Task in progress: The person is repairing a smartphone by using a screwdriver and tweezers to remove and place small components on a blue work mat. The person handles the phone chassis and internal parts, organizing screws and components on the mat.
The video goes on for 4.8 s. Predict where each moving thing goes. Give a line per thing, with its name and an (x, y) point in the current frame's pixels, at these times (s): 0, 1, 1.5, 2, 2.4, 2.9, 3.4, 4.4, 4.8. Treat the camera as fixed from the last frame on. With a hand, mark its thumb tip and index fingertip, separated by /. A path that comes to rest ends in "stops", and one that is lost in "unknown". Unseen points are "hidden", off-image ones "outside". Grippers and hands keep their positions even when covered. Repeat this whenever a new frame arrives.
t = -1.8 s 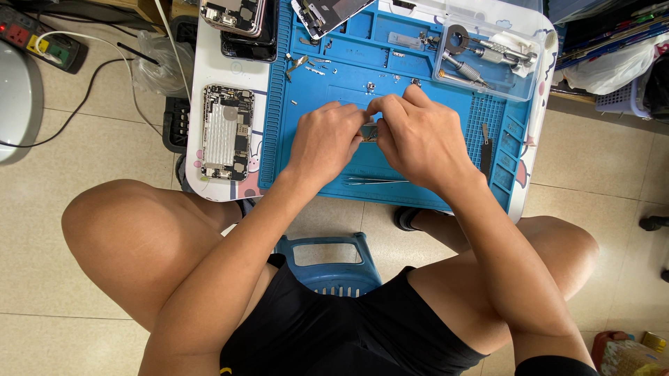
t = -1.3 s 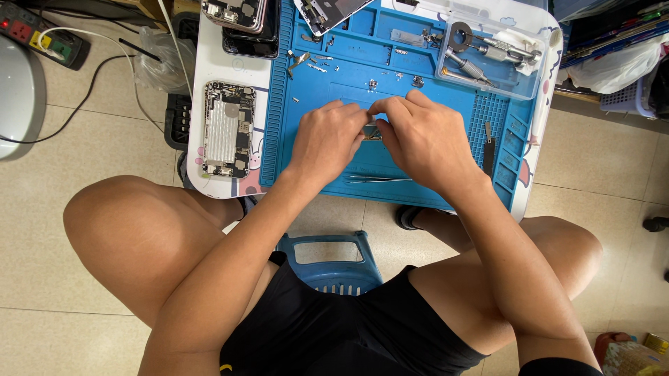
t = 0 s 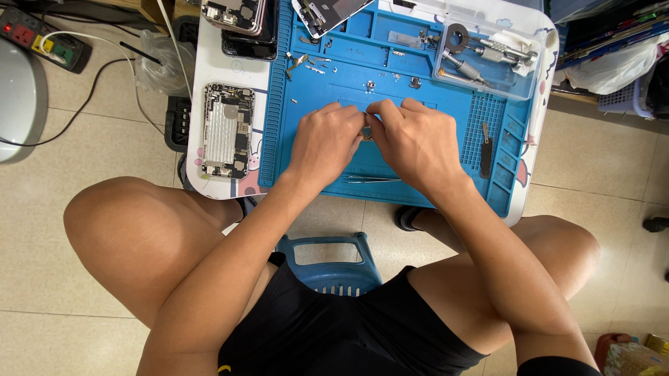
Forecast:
white-edged phone chassis: (366, 132) (378, 130) stops
blue and silver precision screwdriver: hidden (496, 109) (487, 115) (486, 119) (486, 119) hidden hidden hidden hidden
curved metal tweezers: (374, 180) (374, 180) (374, 180) (374, 180) (373, 185) (445, 76) (426, 65) stops
left hand: (361, 131)/(354, 134) (368, 138)/(364, 127) (366, 136)/(361, 134) (360, 135)/(363, 133) (351, 134)/(367, 125) (348, 134)/(368, 123) (350, 133)/(367, 123) (347, 133)/(363, 130) (346, 134)/(364, 129)
right hand: (376, 113)/(377, 111) (494, 116)/(500, 120) (479, 119)/(490, 111) (426, 152)/(428, 153) (382, 187)/(385, 184) (446, 79)/(446, 70) (429, 65)/(428, 60) stops

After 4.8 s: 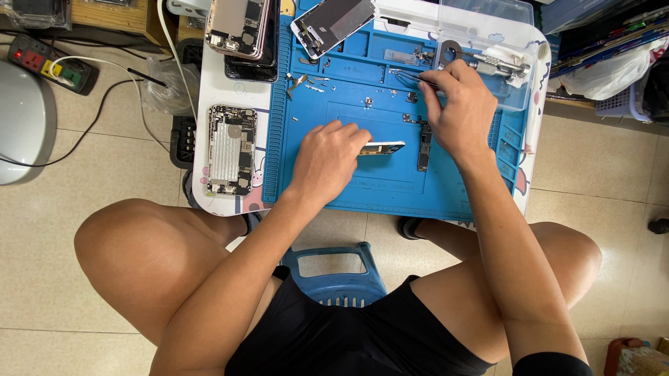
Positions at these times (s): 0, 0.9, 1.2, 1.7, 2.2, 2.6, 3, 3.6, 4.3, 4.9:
curved metal tweezers: (420, 78) (423, 81) (423, 87) (424, 82) (427, 82) (424, 84) (423, 83) (431, 82) (381, 175) (377, 169)
left hand: (346, 150)/(363, 145) (359, 159)/(365, 143) (358, 159)/(364, 144) (356, 159)/(364, 144) (357, 160)/(364, 144) (356, 159)/(363, 146) (356, 158)/(364, 145) (351, 156)/(365, 141) (337, 146)/(366, 130) (337, 149)/(368, 131)
right hand: (424, 81)/(423, 75) (424, 83)/(424, 78) (424, 88)/(423, 83) (428, 84)/(424, 78) (431, 84)/(425, 81) (427, 84)/(424, 79) (427, 86)/(422, 82) (439, 87)/(432, 82) (389, 180)/(389, 185) (381, 175)/(385, 177)

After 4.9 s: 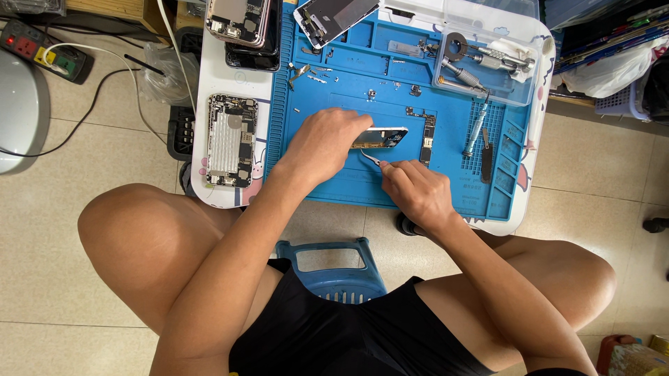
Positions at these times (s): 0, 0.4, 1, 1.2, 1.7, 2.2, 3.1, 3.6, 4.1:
curved metal tweezers: (378, 163) (378, 162) (390, 165) (391, 162) (387, 163) (391, 166) (381, 183) stops
left hand: (339, 142)/(371, 124) (341, 143)/(372, 123) (347, 148)/(372, 126) (350, 149)/(372, 127) (353, 143)/(371, 126) (351, 143)/(373, 124) (352, 146)/(371, 127) (350, 146)/(367, 133) (360, 140)/(379, 127)
right hand: (383, 169)/(387, 172) (382, 166)/(385, 170) (393, 169)/(394, 169) (394, 168)/(394, 169) (391, 167)/(393, 169) (392, 171)/(394, 170) (398, 175)/(403, 171) (473, 117)/(481, 105) (398, 201)/(400, 190)

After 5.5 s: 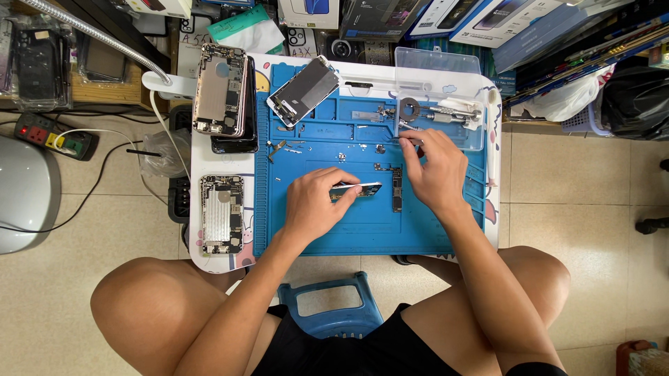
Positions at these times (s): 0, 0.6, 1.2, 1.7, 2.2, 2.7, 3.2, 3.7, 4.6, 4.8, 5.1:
white-edged phone chassis: (353, 190) (351, 190) (351, 190) (357, 192) (357, 198) (362, 201) stops
curved metal tweezers: (411, 139) (406, 136) (402, 136) (414, 143) (407, 195) (403, 202) (444, 196) (425, 200) (412, 209) stops
right hand: (407, 136)/(402, 137) (399, 132)/(399, 132) (396, 131)/(394, 131) (403, 136)/(399, 137) (396, 186)/(390, 185) (390, 191)/(384, 191) (438, 179)/(433, 176) (424, 206)/(421, 195) (438, 183)/(439, 165) (442, 172)/(434, 165) (427, 178)/(429, 172)

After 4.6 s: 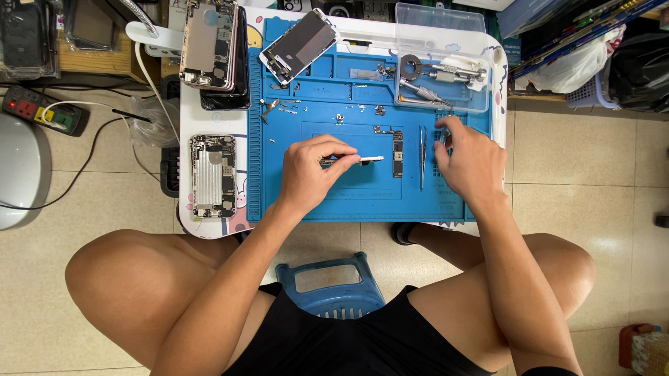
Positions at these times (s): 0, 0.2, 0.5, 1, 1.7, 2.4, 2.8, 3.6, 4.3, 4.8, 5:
white-edged phone chassis: (360, 159) (360, 160) (360, 159) (360, 158) (360, 158) (360, 159) (358, 158) (350, 157) stops
blue and silver precision screwdriver: (447, 139) (447, 137) (409, 131) (397, 132) (380, 135) (382, 134) (379, 135) (344, 151) (333, 160) (329, 160) (327, 160)
left hand: (354, 153)/(358, 151) (354, 153)/(358, 151) (355, 155)/(357, 151) (355, 155)/(358, 151) (354, 152)/(356, 150) (356, 156)/(355, 145) (333, 168)/(344, 155) (330, 160)/(340, 155) (329, 159)/(333, 161) stops
right hand: (439, 145)/(440, 125) (445, 128)/(436, 120) (428, 130)/(430, 121) (414, 133)/(408, 134) (390, 138)/(391, 139) (393, 137)/(393, 139) (399, 130)/(399, 134) (366, 149)/(367, 154) (356, 153)/(359, 157) stops

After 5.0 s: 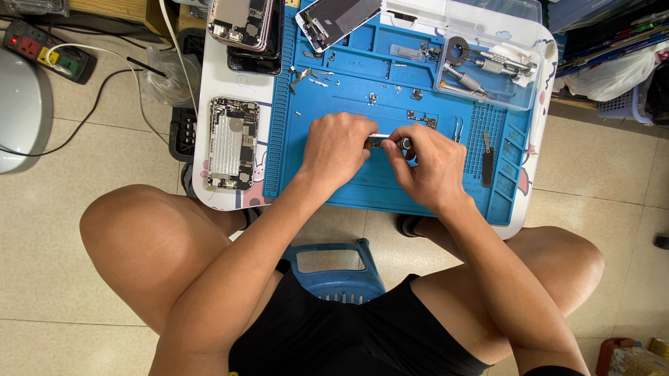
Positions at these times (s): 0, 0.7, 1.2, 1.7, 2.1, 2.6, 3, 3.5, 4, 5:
left hand: (358, 146)/(362, 142) (359, 142)/(362, 144) (358, 138)/(359, 136) (357, 135)/(355, 135) (359, 136)/(358, 136) (361, 142)/(362, 124) (359, 141)/(358, 134) (356, 141)/(359, 135) (354, 140)/(361, 130) (356, 141)/(357, 137)
right hand: (390, 139)/(393, 141) (384, 135)/(385, 131) (385, 113)/(382, 116) (382, 117)/(379, 117) (384, 116)/(384, 115) (382, 117)/(381, 109) (380, 114)/(380, 112) (388, 118)/(382, 116) (389, 118)/(382, 116) (378, 118)/(380, 116)

